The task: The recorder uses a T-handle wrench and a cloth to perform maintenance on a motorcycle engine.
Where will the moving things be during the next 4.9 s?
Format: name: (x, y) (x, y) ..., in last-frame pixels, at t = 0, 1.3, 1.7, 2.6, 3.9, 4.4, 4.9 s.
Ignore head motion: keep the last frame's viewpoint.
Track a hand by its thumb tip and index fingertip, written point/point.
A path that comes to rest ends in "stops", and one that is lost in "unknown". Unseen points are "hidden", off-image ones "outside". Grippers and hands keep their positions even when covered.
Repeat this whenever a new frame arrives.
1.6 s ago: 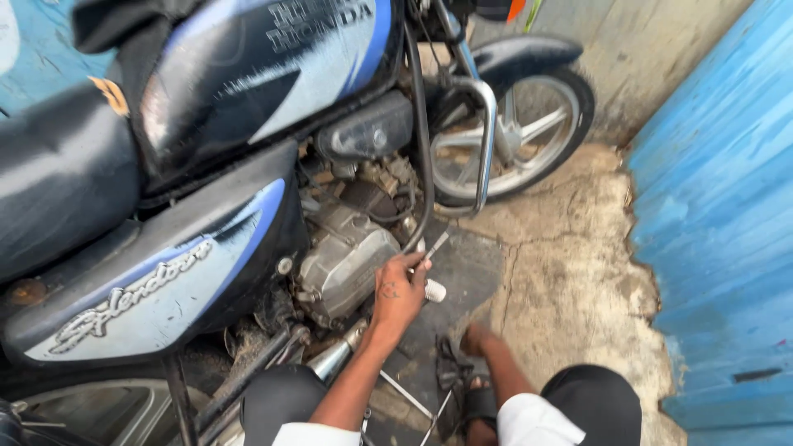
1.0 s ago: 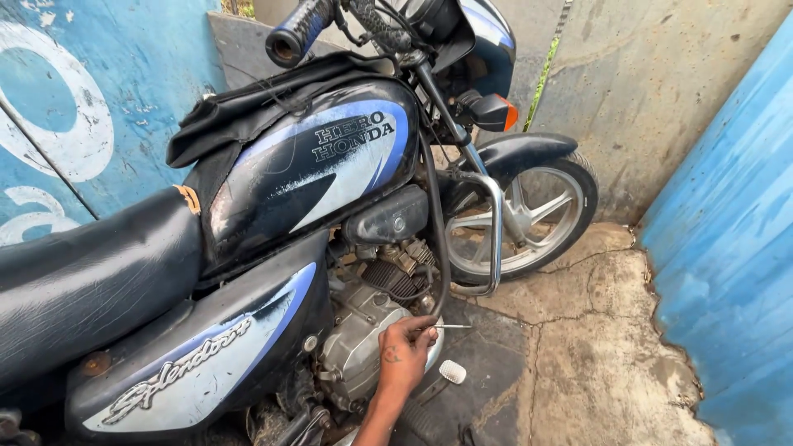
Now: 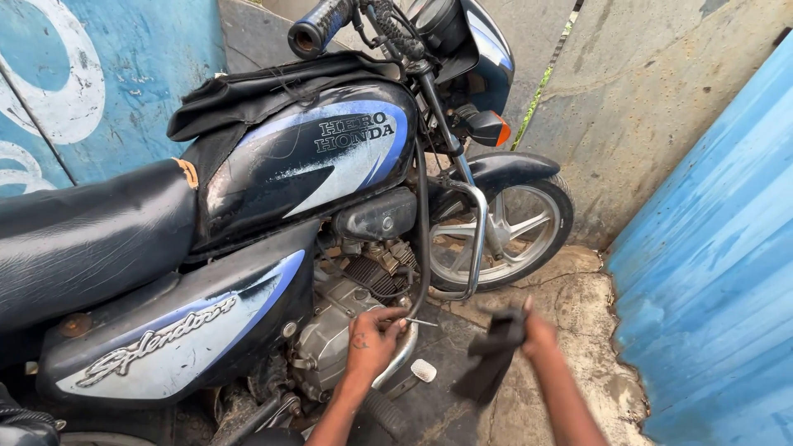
dark grey cloth: (492, 353) (429, 352) (444, 348) (437, 362) (429, 363) (428, 369) (432, 370)
left hand: (402, 322)/(406, 309) (417, 322)/(423, 300) (432, 328)/(428, 307) (426, 327)/(427, 315) (396, 305)/(389, 313) (408, 313)/(399, 328) (424, 324)/(429, 328)
right hand: (529, 303)/(521, 310) (428, 333)/(420, 319) (437, 320)/(430, 315) (437, 328)/(428, 330) (427, 352)/(419, 353) (431, 356)/(422, 354) (436, 339)/(427, 332)

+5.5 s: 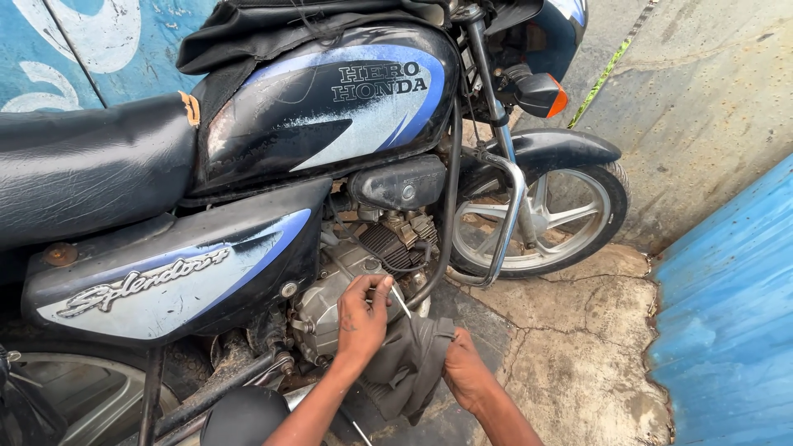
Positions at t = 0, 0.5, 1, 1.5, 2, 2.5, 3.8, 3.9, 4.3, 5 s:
long metal bolt: (400, 301) (390, 294) (411, 298) (424, 302) (434, 305) (432, 306) (428, 306) (427, 304) (427, 318) (430, 326)
dark grey cloth: (415, 359) (446, 328) (426, 349) (456, 336) (450, 348) (447, 342) stops
left hand: (390, 278)/(390, 283) (372, 269)/(376, 284) (394, 284)/(398, 296) (405, 289)/(412, 310) (419, 308)/(419, 294) (417, 312)/(418, 302) (406, 310)/(413, 304) (413, 313)/(413, 297) (424, 324)/(425, 319) (431, 320)/(441, 339)
right hand: (421, 338)/(411, 338) (446, 339)/(438, 331) (453, 343)/(438, 322) (472, 337)/(454, 315) (467, 328)/(460, 310) (468, 329)/(458, 309) (465, 331)/(454, 309) (464, 333)/(453, 309) (449, 333)/(438, 318) (439, 331)/(432, 325)

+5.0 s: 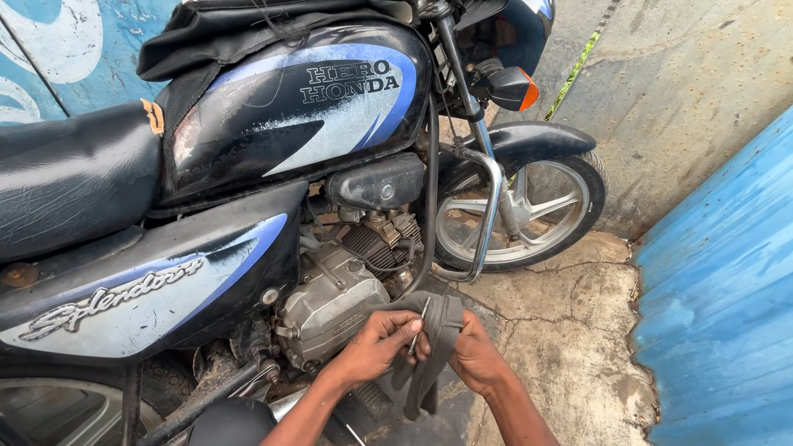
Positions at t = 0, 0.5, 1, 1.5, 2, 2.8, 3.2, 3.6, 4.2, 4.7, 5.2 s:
long metal bolt: (419, 326) (427, 339) (422, 343) (421, 336) (417, 316) (423, 344) (422, 349) (420, 345) (419, 335) (420, 337) (422, 342)
dark grey cloth: (431, 341) (434, 334) (433, 337) (430, 336) (433, 335) (431, 337) (428, 339) (430, 346) (430, 340) (425, 359) (428, 358)
left hand: (419, 320)/(430, 339) (428, 334)/(439, 332) (428, 339)/(432, 338) (429, 342)/(425, 338) (419, 325)/(424, 319) (428, 338)/(437, 335) (426, 345)/(430, 344) (428, 343)/(428, 341) (426, 336)/(427, 336) (424, 334)/(427, 351) (427, 339)/(430, 338)
right hand: (427, 331)/(420, 325) (432, 327)/(426, 324) (433, 327)/(428, 328) (428, 326)/(421, 320) (438, 315)/(433, 309) (433, 330)/(422, 321) (430, 332)/(418, 325) (430, 324)/(421, 318) (447, 314)/(441, 297) (439, 318)/(423, 315) (435, 318)/(425, 317)

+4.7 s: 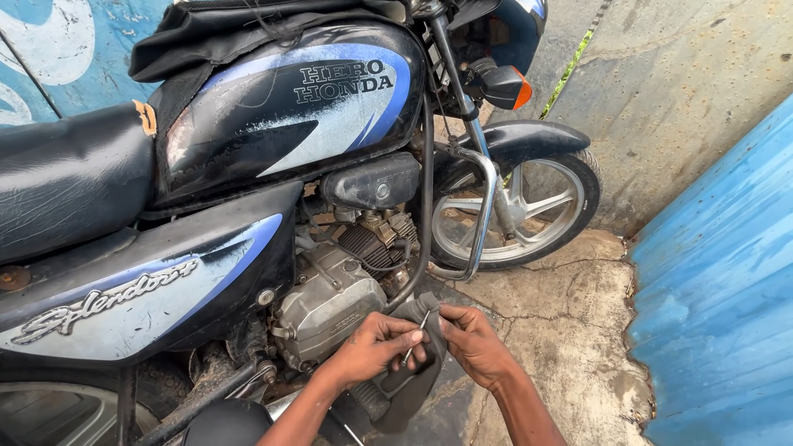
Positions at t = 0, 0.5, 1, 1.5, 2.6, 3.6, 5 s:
long metal bolt: (416, 337) (418, 342) (417, 346) (419, 346) (411, 322) (392, 316) hidden
dark grey cloth: (421, 359) (424, 359) (415, 360) (419, 366) (405, 364) (393, 347) (384, 356)
left hand: (421, 334)/(424, 351) (423, 338)/(427, 338) (421, 338)/(427, 347) (423, 339)/(430, 335) (410, 314)/(422, 315) (381, 303)/(390, 315) (370, 301)/(378, 314)
right hand: (435, 318)/(419, 315) (432, 318)/(422, 317) (430, 318)/(417, 322) (428, 320)/(417, 317) (409, 341)/(400, 334) (401, 308)/(398, 297) (383, 280)/(386, 279)

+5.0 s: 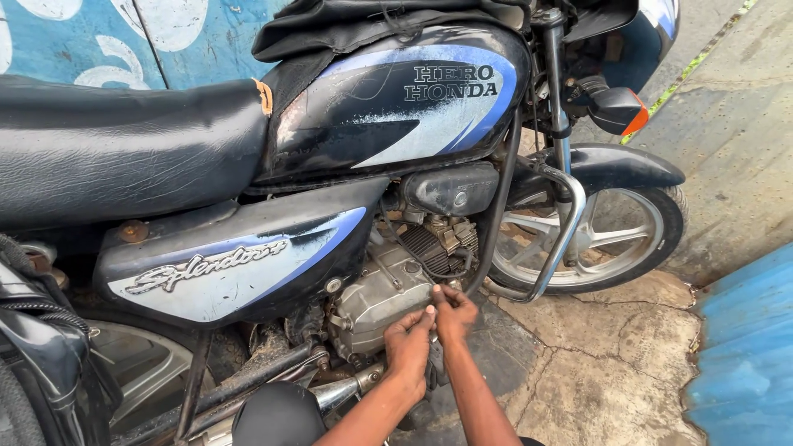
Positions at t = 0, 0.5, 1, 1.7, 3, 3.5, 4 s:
dark grey cloth: (435, 365) (432, 381) (428, 389) (429, 388) outside stops
left hand: (431, 308)/(437, 322) (433, 310)/(440, 320) (432, 311)/(439, 322) (433, 311)/(438, 317) (491, 337)/(475, 316) (481, 351)/(466, 324) (480, 372)/(471, 344)
right hand: (438, 287)/(440, 286) (433, 290)/(449, 287) (431, 292)/(440, 286) (402, 288)/(427, 276) outside unknown

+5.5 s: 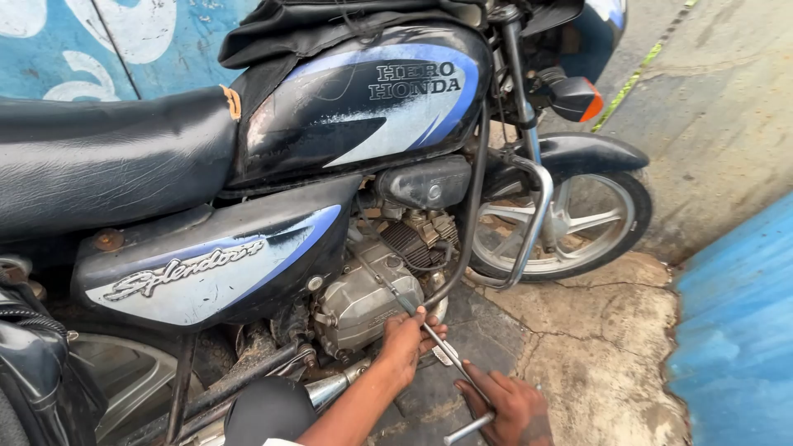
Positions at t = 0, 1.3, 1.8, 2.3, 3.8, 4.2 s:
T-handle wrench: (444, 347) (434, 331) (432, 342) (433, 343) (440, 352) (439, 352)
left hand: (421, 309)/(430, 315) (447, 350)/(452, 358) (448, 361)/(457, 366) (446, 356)/(455, 367) stops

